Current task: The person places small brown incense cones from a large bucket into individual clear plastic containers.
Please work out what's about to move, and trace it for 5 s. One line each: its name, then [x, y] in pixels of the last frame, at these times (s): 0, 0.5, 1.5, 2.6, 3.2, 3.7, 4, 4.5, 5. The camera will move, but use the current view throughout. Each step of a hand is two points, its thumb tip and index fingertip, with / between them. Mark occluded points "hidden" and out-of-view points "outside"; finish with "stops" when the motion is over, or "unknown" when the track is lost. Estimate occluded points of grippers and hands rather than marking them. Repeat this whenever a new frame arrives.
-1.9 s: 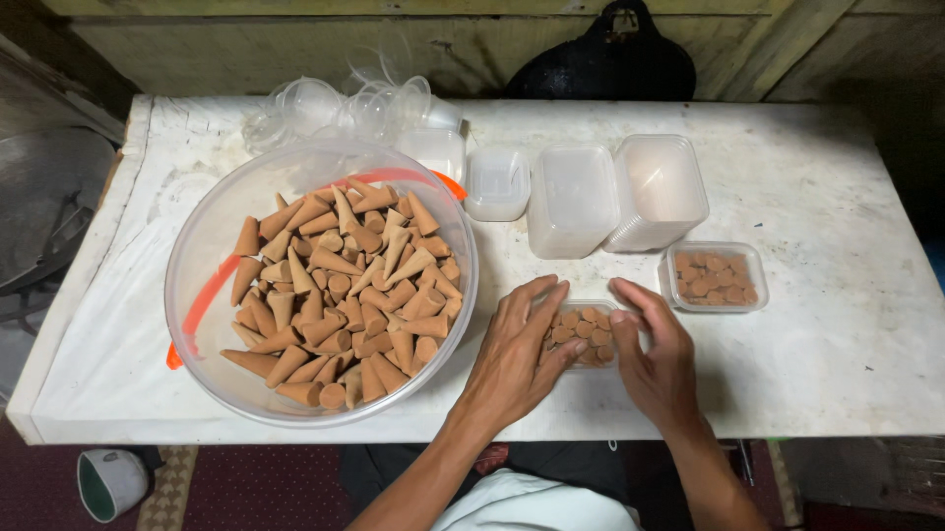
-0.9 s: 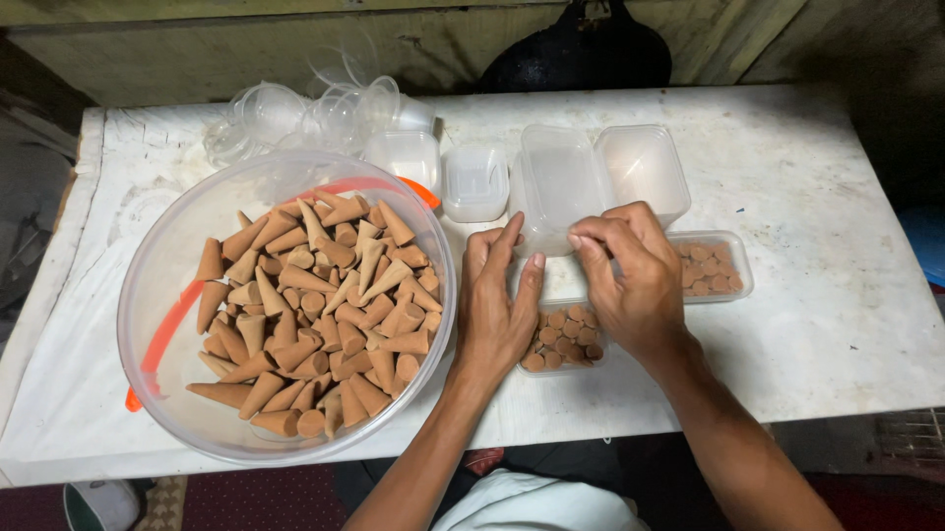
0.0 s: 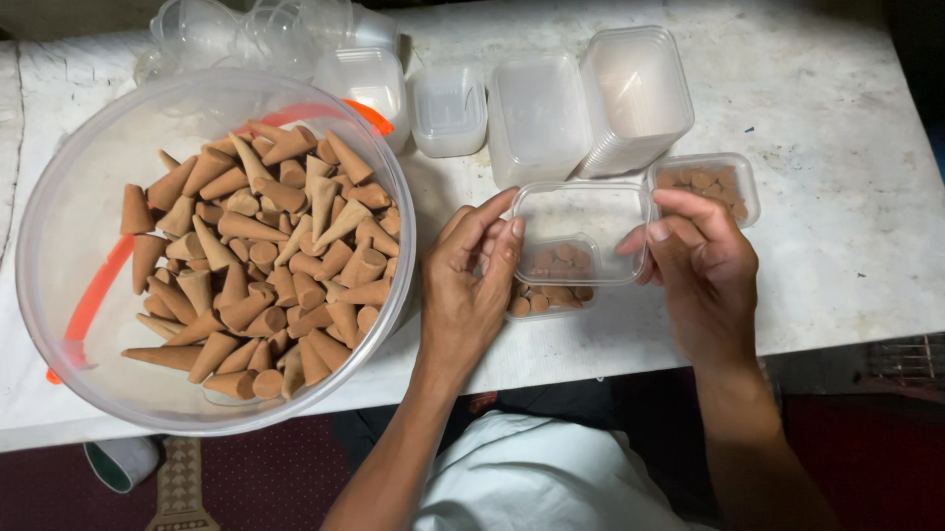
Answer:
clear plastic container filled with cones: [552, 280] [552, 280] [560, 286] [715, 273] [721, 269] [719, 265] [716, 266] [715, 259] [712, 256]
clear rectangular plastic lid: [580, 233] [549, 272] [557, 285] [710, 272] [716, 268] [715, 263] [713, 264] [713, 258] [710, 253]
left hand: [514, 226]/[515, 189] [500, 264]/[494, 236] [513, 278]/[512, 265] [680, 255]/[646, 214] [689, 253]/[656, 217] [690, 250]/[656, 217] [691, 249]/[658, 216] [691, 243]/[663, 207] [689, 237]/[662, 204]
right hand: [660, 227]/[655, 200] [598, 267]/[604, 234] [619, 281]/[618, 259] [778, 261]/[784, 248] [784, 248]/[790, 236] [785, 247]/[791, 232] [785, 246]/[791, 232] [783, 242]/[791, 225] [782, 237]/[786, 222]

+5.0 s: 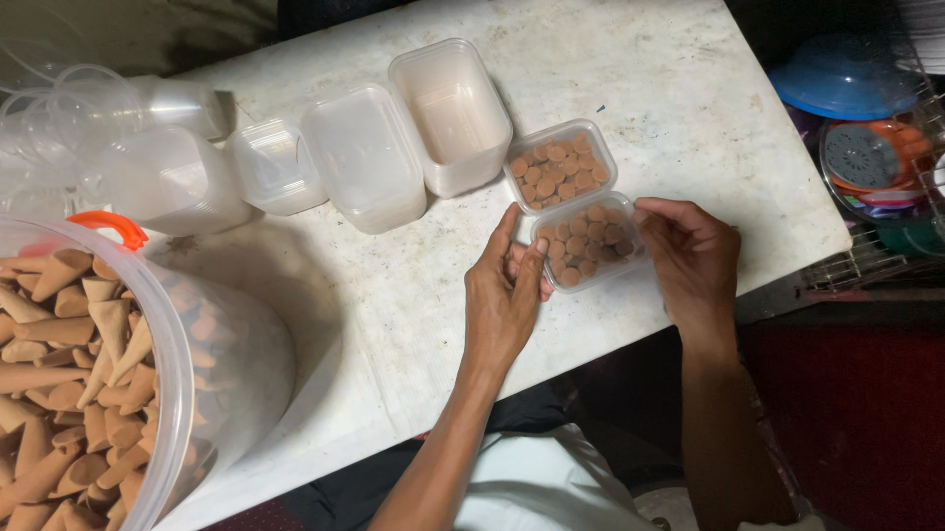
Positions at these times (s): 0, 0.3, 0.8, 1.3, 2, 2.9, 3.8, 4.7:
clear rectangular plastic container: [450, 102] [450, 102] [450, 102] [446, 97] [441, 142] [419, 280] [432, 293] [437, 332]
left hand: [540, 244]/[515, 212] [542, 243]/[516, 212] [461, 248]/[439, 212] [447, 227]/[417, 166] [316, 245]/[314, 186] [344, 318]/[333, 284] [367, 341]/[360, 313] [358, 333]/[357, 355]
right hand: [639, 216]/[640, 199] [639, 215]/[640, 198] [628, 207]/[622, 195] [446, 170]/[439, 168] [490, 222]/[481, 218] [466, 293]/[471, 274] [476, 277]/[465, 249] [458, 323]/[465, 330]

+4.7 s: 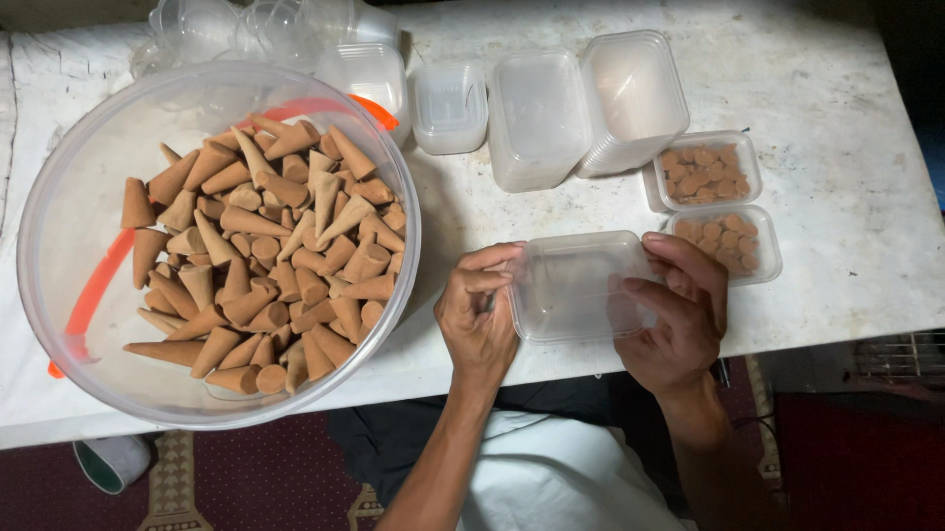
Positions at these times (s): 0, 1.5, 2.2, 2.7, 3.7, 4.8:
clear rectangular plastic container: [579, 286] [551, 278] [543, 276] [540, 277] [492, 300] [492, 300]
left hand: [513, 266]/[509, 285] [501, 250]/[506, 234] [497, 245]/[503, 237] [489, 261]/[487, 246] [74, 250]/[68, 157] outside
right hand: [611, 279]/[629, 284] [595, 271]/[597, 255] [588, 274]/[586, 262] [596, 269]/[591, 256] [232, 225]/[260, 242] [202, 201]/[137, 185]

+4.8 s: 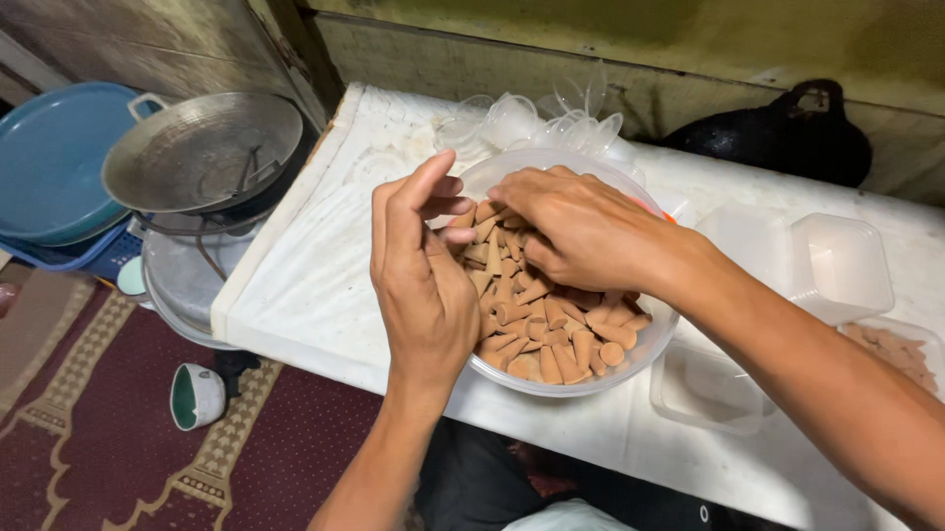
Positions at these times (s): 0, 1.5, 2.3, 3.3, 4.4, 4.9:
left hand: [417, 248]/[448, 160] [415, 243]/[440, 160] [413, 222]/[447, 171] [481, 239]/[516, 200] [487, 245]/[523, 212] [488, 244]/[524, 212]
right hand: [541, 236]/[495, 211] [555, 305]/[554, 296] [533, 329]/[554, 336] [595, 314]/[605, 320] [578, 343]/[564, 335] [564, 335]/[530, 322]

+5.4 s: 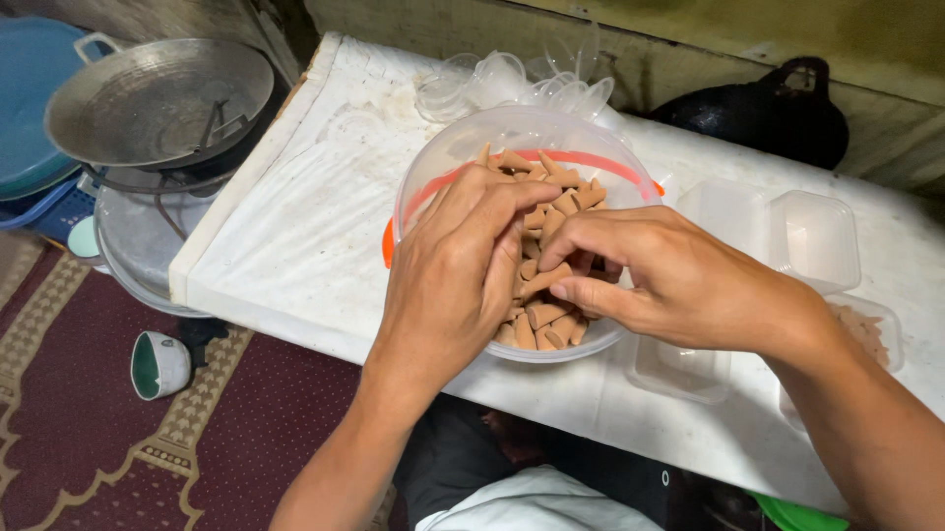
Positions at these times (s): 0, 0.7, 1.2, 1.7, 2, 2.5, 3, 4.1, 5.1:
brown incense cone: [543, 279] [764, 358] [737, 358] [698, 359] [687, 356] [695, 352] [686, 344] stops
left hand: [501, 230]/[554, 188] [779, 371]/[795, 363] [693, 355]/[701, 320] [673, 407]/[688, 329] [663, 406]/[684, 334] [664, 403]/[686, 330] [685, 418]/[701, 321] [450, 267]/[486, 194] [463, 194]/[505, 134]
right hand: [557, 289]/[551, 285] [743, 375]/[751, 349] [738, 370]/[733, 353] [706, 358]/[705, 361] [701, 364]/[700, 357] [695, 364]/[703, 328] [733, 347]/[745, 309] [502, 326]/[509, 309] [554, 209]/[538, 170]

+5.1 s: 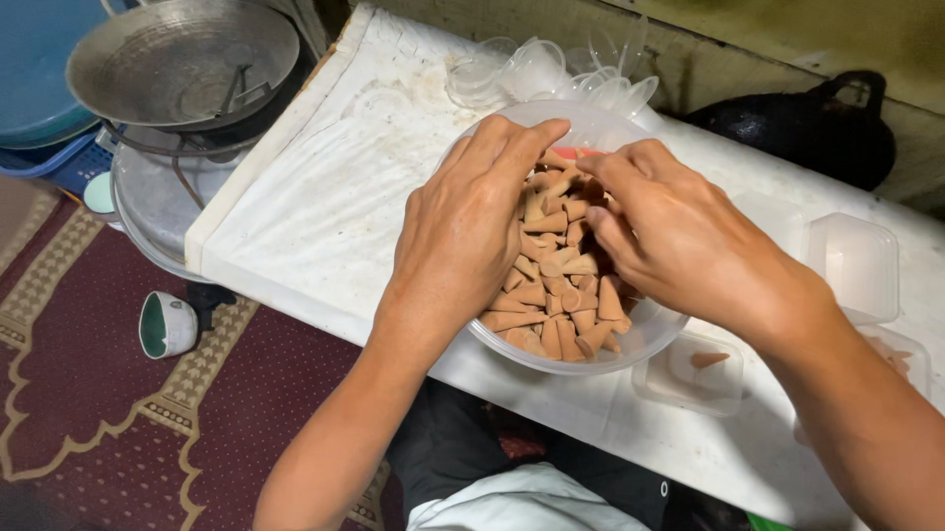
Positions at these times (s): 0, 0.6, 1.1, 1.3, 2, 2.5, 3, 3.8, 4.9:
brown incense cone: hidden hidden hidden [575, 257] [603, 200] [592, 217] [590, 199] [594, 215] [578, 231]
left hand: [505, 190]/[557, 130] [508, 198]/[558, 127] [518, 197]/[563, 132] [502, 197]/[561, 134] [546, 189]/[575, 145] [581, 223]/[588, 198] [567, 193]/[598, 175] [579, 215]/[603, 194] [569, 204]/[528, 248]
right hand: [597, 213]/[581, 169] [577, 224]/[571, 197] [549, 337]/[571, 305] [578, 278]/[576, 281] [613, 233]/[612, 214] [604, 234]/[601, 216] [648, 209]/[621, 188] [603, 237]/[581, 201] [623, 236]/[605, 254]

